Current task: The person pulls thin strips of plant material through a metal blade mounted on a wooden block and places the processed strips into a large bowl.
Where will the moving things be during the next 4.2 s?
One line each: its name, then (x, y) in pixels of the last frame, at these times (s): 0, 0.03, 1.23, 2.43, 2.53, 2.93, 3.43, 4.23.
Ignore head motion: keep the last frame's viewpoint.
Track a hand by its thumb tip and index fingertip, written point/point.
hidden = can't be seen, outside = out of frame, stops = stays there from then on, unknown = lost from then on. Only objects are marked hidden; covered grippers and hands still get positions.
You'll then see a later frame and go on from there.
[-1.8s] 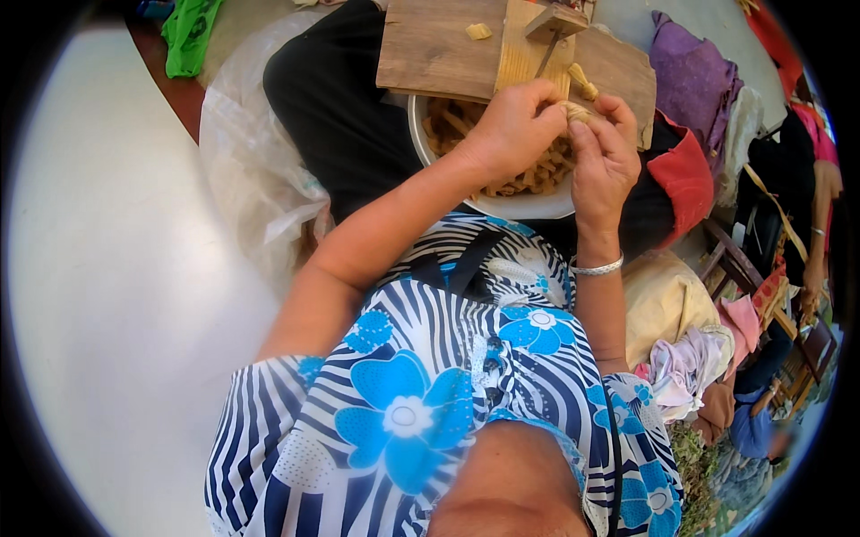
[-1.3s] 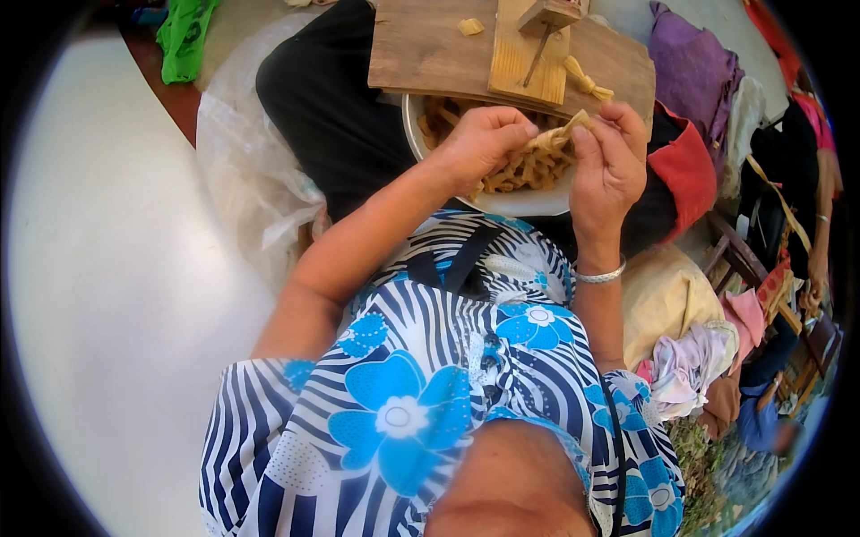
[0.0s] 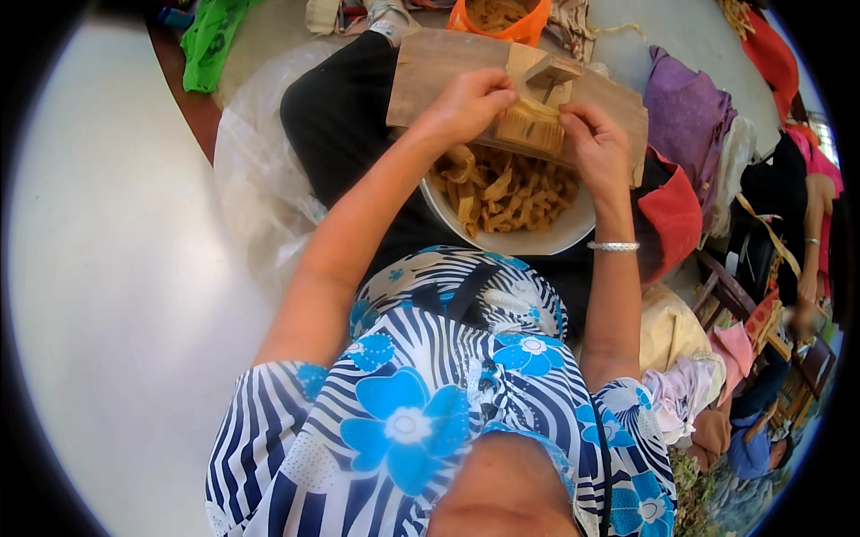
pale yellow fibrous strip: (536, 109) (538, 112) (576, 142) (563, 164) (560, 166) (544, 163) (544, 136) (544, 160)
left hand: (517, 97)/(514, 102) (518, 99)/(515, 103) (570, 166)/(583, 157) (550, 172)/(551, 174) (538, 182)/(539, 188) (539, 169)/(535, 165) (518, 125)/(518, 132) (554, 161)/(551, 168)
right hand: (567, 115)/(563, 114) (566, 116)/(563, 114) (573, 142)/(570, 120) (585, 153)/(582, 147) (593, 148)/(591, 136) (554, 162)/(551, 132) (579, 147)/(572, 139) (551, 138)/(551, 136)

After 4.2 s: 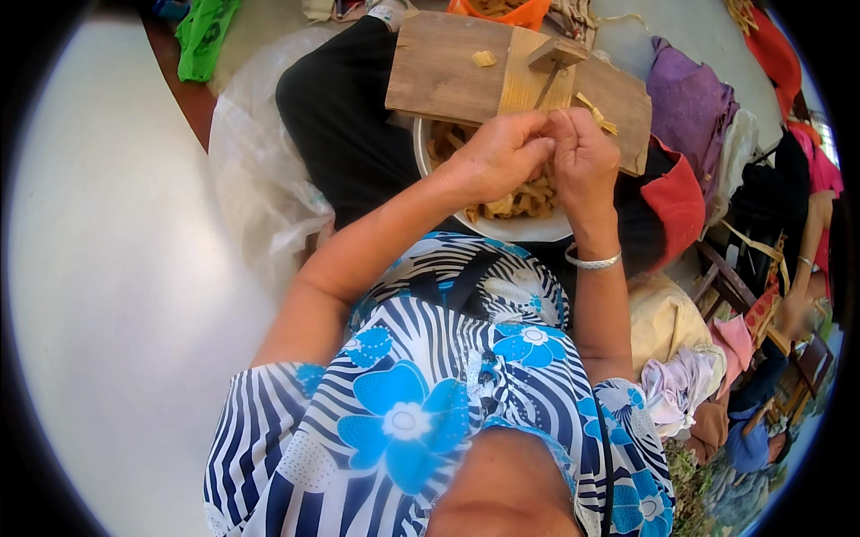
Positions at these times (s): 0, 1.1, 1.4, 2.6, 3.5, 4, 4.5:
pale yellow fibrous strip: (548, 145) (560, 165) (558, 160) (561, 155) (536, 103) (551, 125) (564, 134)
left hand: (558, 146)/(555, 153) (539, 169)/(551, 153) (554, 172)/(562, 151) (532, 149)/(529, 145) (506, 78)/(500, 76) (542, 124)/(542, 137) (553, 150)/(563, 151)
right hand: (556, 123)/(555, 122) (551, 163)/(536, 160) (551, 160)/(543, 151) (587, 149)/(580, 137) (564, 114)/(560, 115) (556, 116)/(559, 124) (558, 124)/(543, 112)

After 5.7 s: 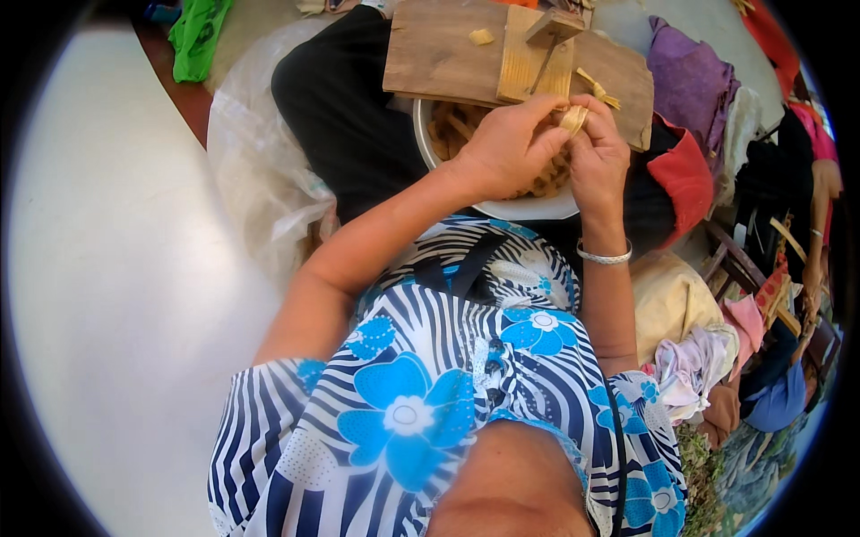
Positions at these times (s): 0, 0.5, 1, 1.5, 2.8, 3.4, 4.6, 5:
pale yellow fibrous strip: (572, 119) (556, 107) (570, 128) (554, 140) (552, 89) (525, 127) hidden hidden
left hand: (566, 139)/(568, 109) (568, 124)/(564, 102) (555, 128)/(560, 134) (538, 126)/(538, 117) (504, 51)/(500, 45) outside (469, 183)/(472, 177) (468, 197)/(473, 203)
right hand: (561, 127)/(558, 113) (560, 125)/(563, 124) (598, 111)/(593, 110) (568, 131)/(560, 123) (572, 82)/(567, 85) (547, 150)/(541, 141) (565, 160)/(565, 145) (549, 167)/(547, 155)

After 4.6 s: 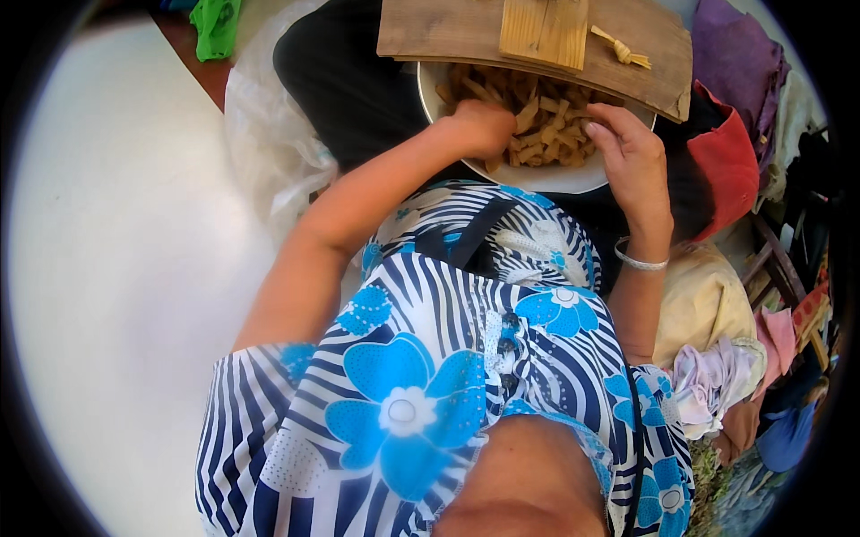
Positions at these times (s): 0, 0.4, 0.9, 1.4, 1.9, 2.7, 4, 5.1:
pale yellow fibrous strip: hidden hidden (513, 165) (555, 163) (608, 162) (632, 72) (555, 85) (565, 26)
left hand: (495, 148)/(500, 143) (491, 164)/(497, 171) (507, 164)/(509, 159) (625, 127)/(637, 107) (575, 157)/(569, 153) (622, 102)/(636, 89) (528, 91)/(528, 86) (533, 14)/(536, 13)
right hand: (595, 128)/(595, 111) (578, 134)/(576, 121) (567, 138)/(564, 125) (606, 131)/(612, 112) (623, 122)/(628, 131) (626, 67)/(626, 46) (620, 94)/(623, 68) (602, 33)/(594, 29)

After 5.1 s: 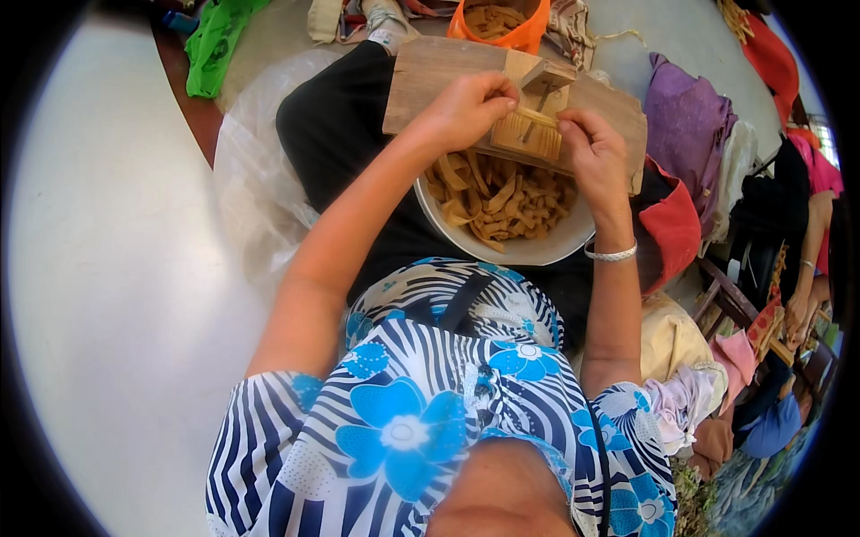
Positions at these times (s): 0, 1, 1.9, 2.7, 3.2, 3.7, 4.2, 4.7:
pale yellow fibrous strip: (536, 117) (588, 338) (551, 168) (550, 167) (531, 170) (547, 178) (545, 168) (531, 123)
left hand: (511, 106)/(513, 105) (613, 253)/(605, 258) (542, 195)/(536, 196) (537, 173)/(529, 167) (505, 174)/(502, 166) (522, 177)/(526, 169) (522, 165)/(523, 159) (508, 110)/(504, 106)
right hand: (566, 123)/(560, 119) (588, 404)/(557, 401) (562, 164)/(564, 172) (549, 181)/(547, 175) (581, 164)/(583, 140) (567, 166)/(561, 158) (566, 170)/(560, 164) (558, 131)/(556, 125)

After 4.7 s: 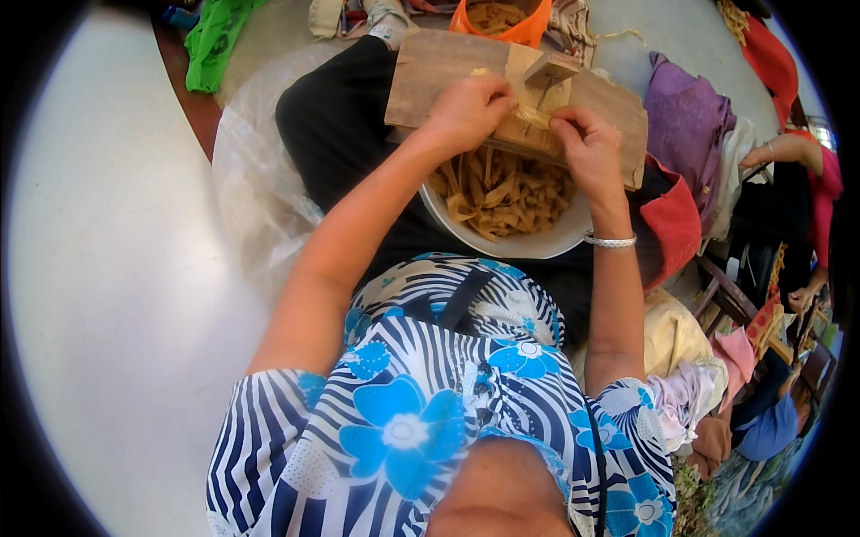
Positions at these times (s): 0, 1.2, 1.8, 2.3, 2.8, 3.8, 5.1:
pale yellow fibrous strip: (532, 115) (610, 169) (561, 176) (559, 155) (543, 169) (528, 126) (560, 159)
left hand: (510, 102)/(505, 98) (589, 198)/(608, 174) (540, 177)/(551, 164) (546, 156)/(542, 152) (511, 165)/(514, 155) (499, 116)/(494, 117) (540, 169)/(542, 164)
right hand: (560, 124)/(557, 118) (606, 160)/(594, 130) (555, 170)/(539, 168) (557, 166)/(559, 158) (578, 147)/(576, 123) (572, 134)/(573, 130) (571, 158)/(570, 160)

